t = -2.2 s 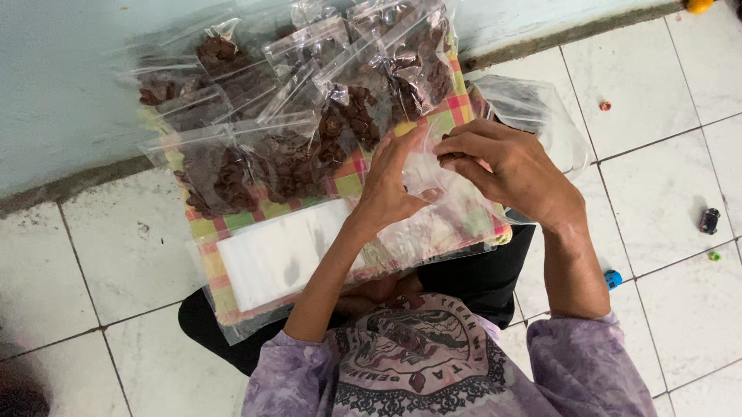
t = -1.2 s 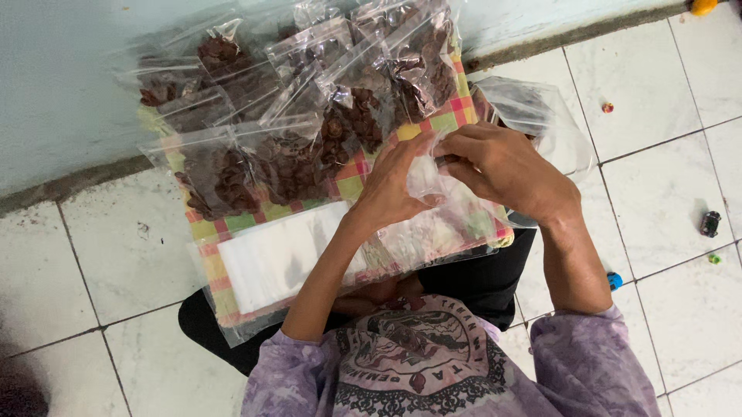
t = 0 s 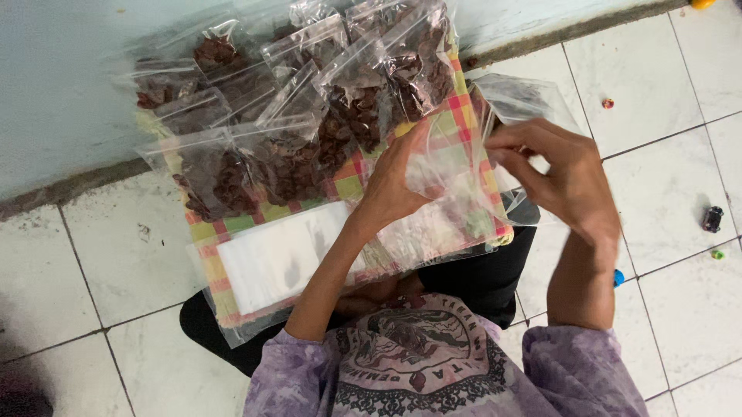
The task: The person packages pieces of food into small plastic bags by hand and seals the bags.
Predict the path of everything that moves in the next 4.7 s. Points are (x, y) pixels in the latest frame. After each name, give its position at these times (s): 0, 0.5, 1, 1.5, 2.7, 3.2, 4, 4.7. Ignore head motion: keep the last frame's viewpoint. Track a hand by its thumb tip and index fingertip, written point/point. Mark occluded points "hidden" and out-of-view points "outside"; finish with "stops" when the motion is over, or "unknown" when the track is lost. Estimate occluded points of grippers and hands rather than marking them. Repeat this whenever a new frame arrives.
handful of brown food pieces: hidden hidden hidden hidden (500, 149) (495, 156) (496, 158) (497, 166)
left hand: (438, 192)/(422, 125) (448, 193)/(428, 126) (447, 198)/(425, 131) (452, 198)/(429, 129) (455, 207)/(435, 138) (453, 207)/(435, 139) stops
right hand: (494, 153)/(487, 145) (486, 119)/(492, 108) (477, 100)/(485, 83) (465, 111)/(470, 89) (487, 156)/(484, 135) (486, 164)/(477, 143) (487, 155)/(485, 144) (506, 167)/(507, 156)

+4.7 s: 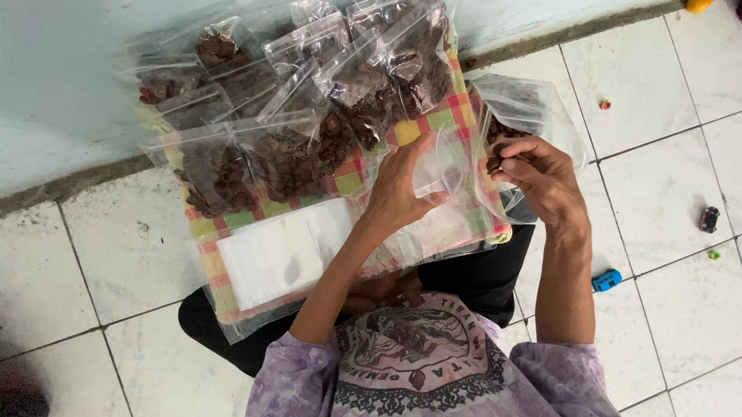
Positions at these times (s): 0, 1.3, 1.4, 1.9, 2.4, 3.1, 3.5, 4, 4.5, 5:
handful of brown food pieces: (496, 163) (458, 150) (458, 149) (463, 151) (471, 154) (470, 157) (467, 152) (467, 153) (460, 153) (458, 154)
left hand: (449, 200)/(433, 136) (445, 190)/(425, 131) (445, 189)/(426, 130) (447, 183)/(427, 126) (444, 187)/(425, 127) (450, 188)/(429, 131) (450, 182)/(428, 128) (452, 192)/(429, 129) (450, 188)/(424, 123) (449, 189)/(425, 124)
right hand: (505, 165)/(505, 154) (465, 167)/(456, 163) (465, 167)/(456, 163) (470, 166)/(464, 168) (466, 160)/(450, 147) (460, 162)/(450, 151) (456, 164)/(447, 140) (460, 167)/(448, 140) (455, 167)/(437, 125) (455, 167)/(439, 127)

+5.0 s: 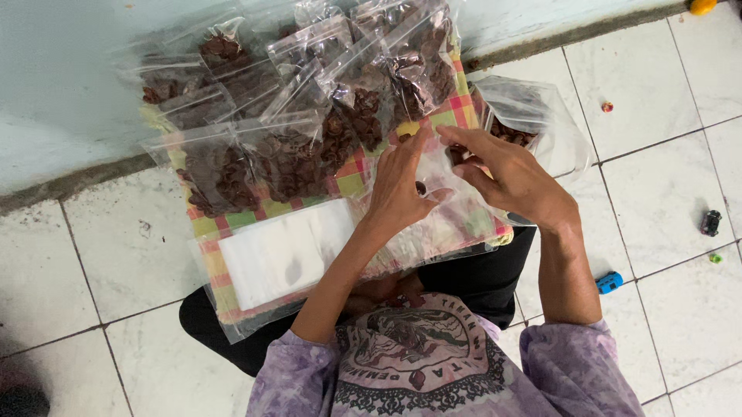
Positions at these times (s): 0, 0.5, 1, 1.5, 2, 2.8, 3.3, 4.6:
handful of brown food pieces: (460, 155) (464, 156) (461, 157) (420, 182) (416, 180) stops
left hand: (451, 190)/(427, 125) (453, 188)/(430, 127) (453, 190)/(430, 130) (449, 186)/(426, 126) (444, 191)/(421, 120) (445, 185)/(424, 118) (442, 180)/(423, 118) (438, 181)/(423, 124)
right hand: (458, 168)/(442, 128) (458, 164)/(442, 122) (454, 164)/(441, 126) (463, 153)/(446, 127) (468, 150)/(451, 128) (453, 148)/(441, 135) (448, 148)/(435, 133) (443, 151)/(435, 144)

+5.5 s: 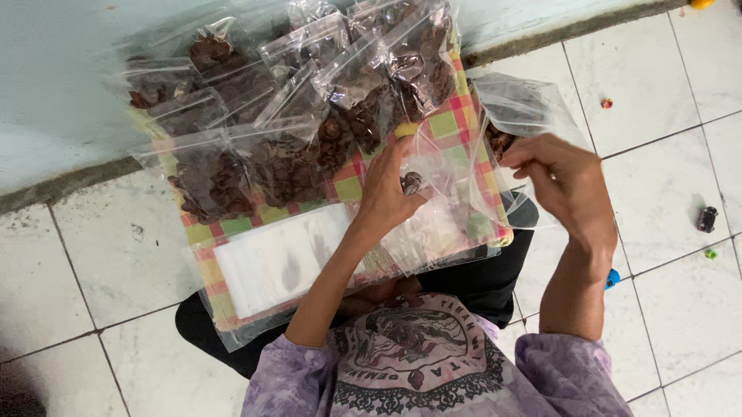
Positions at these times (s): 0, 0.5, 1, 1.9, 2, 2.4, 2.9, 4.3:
handful of brown food pieces: hidden hidden hidden (499, 152) (505, 156) (514, 152) (474, 180) (439, 195)
right hand: (535, 170)/(504, 164) (483, 129)/(488, 120) (487, 134)/(495, 122) (486, 131)/(510, 112) (479, 135)/(507, 105) (533, 148)/(517, 136) (479, 190)/(471, 163) (450, 182)/(431, 162)

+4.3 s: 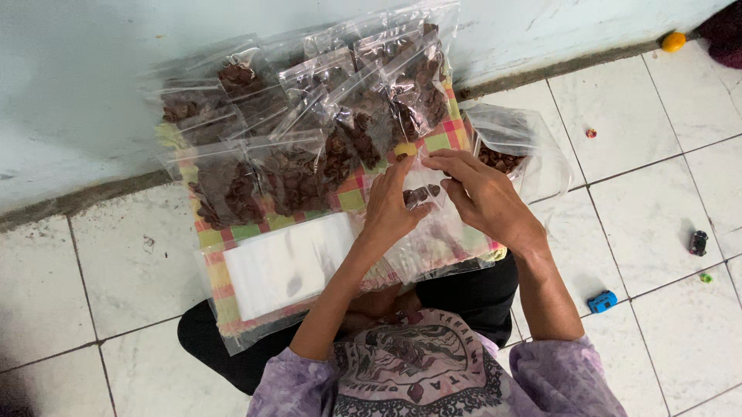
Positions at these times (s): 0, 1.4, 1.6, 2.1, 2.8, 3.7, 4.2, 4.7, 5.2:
handful of brown food pieces: (431, 191) (416, 196) stops
left hand: (433, 202)/(414, 154) (439, 201)/(417, 151) (439, 212)/(427, 172) (435, 210)/(412, 152) (436, 206)/(413, 152) (437, 207)/(413, 153) (435, 207)/(414, 153) stops
right hand: (440, 181)/(424, 162) (424, 197)/(415, 141) (403, 203)/(400, 148) (500, 174)/(482, 166) (468, 163)/(475, 155) (481, 153)/(483, 149) (466, 177)/(470, 165) (476, 193)/(467, 167) (479, 181)/(472, 169)

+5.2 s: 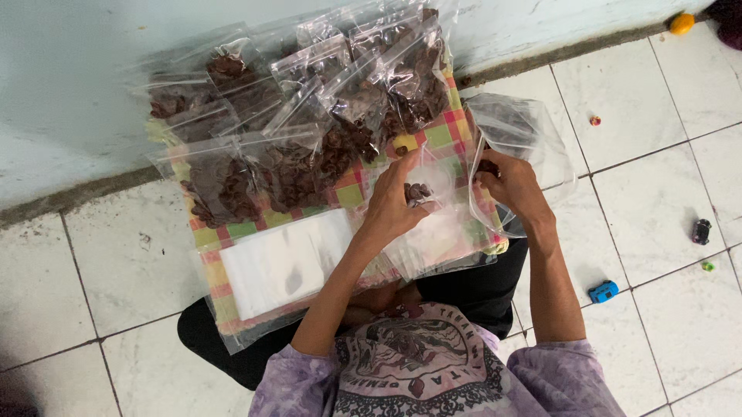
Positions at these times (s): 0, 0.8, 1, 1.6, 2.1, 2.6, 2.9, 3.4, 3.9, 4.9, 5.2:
handful of brown food pieces: (487, 169) (485, 170) (483, 174) (482, 182) (487, 183) (451, 172) (448, 174) (455, 162) (446, 170) (429, 177) (424, 185)
right hand: (481, 175)/(474, 163) (473, 177)/(468, 161) (474, 185)/(465, 162) (477, 181)/(479, 162) (484, 193)/(489, 172) (461, 175)/(449, 164) (456, 173)/(442, 166) (461, 175)/(445, 174) (445, 180)/(436, 165) (442, 160)/(417, 152) (445, 158)/(416, 141)

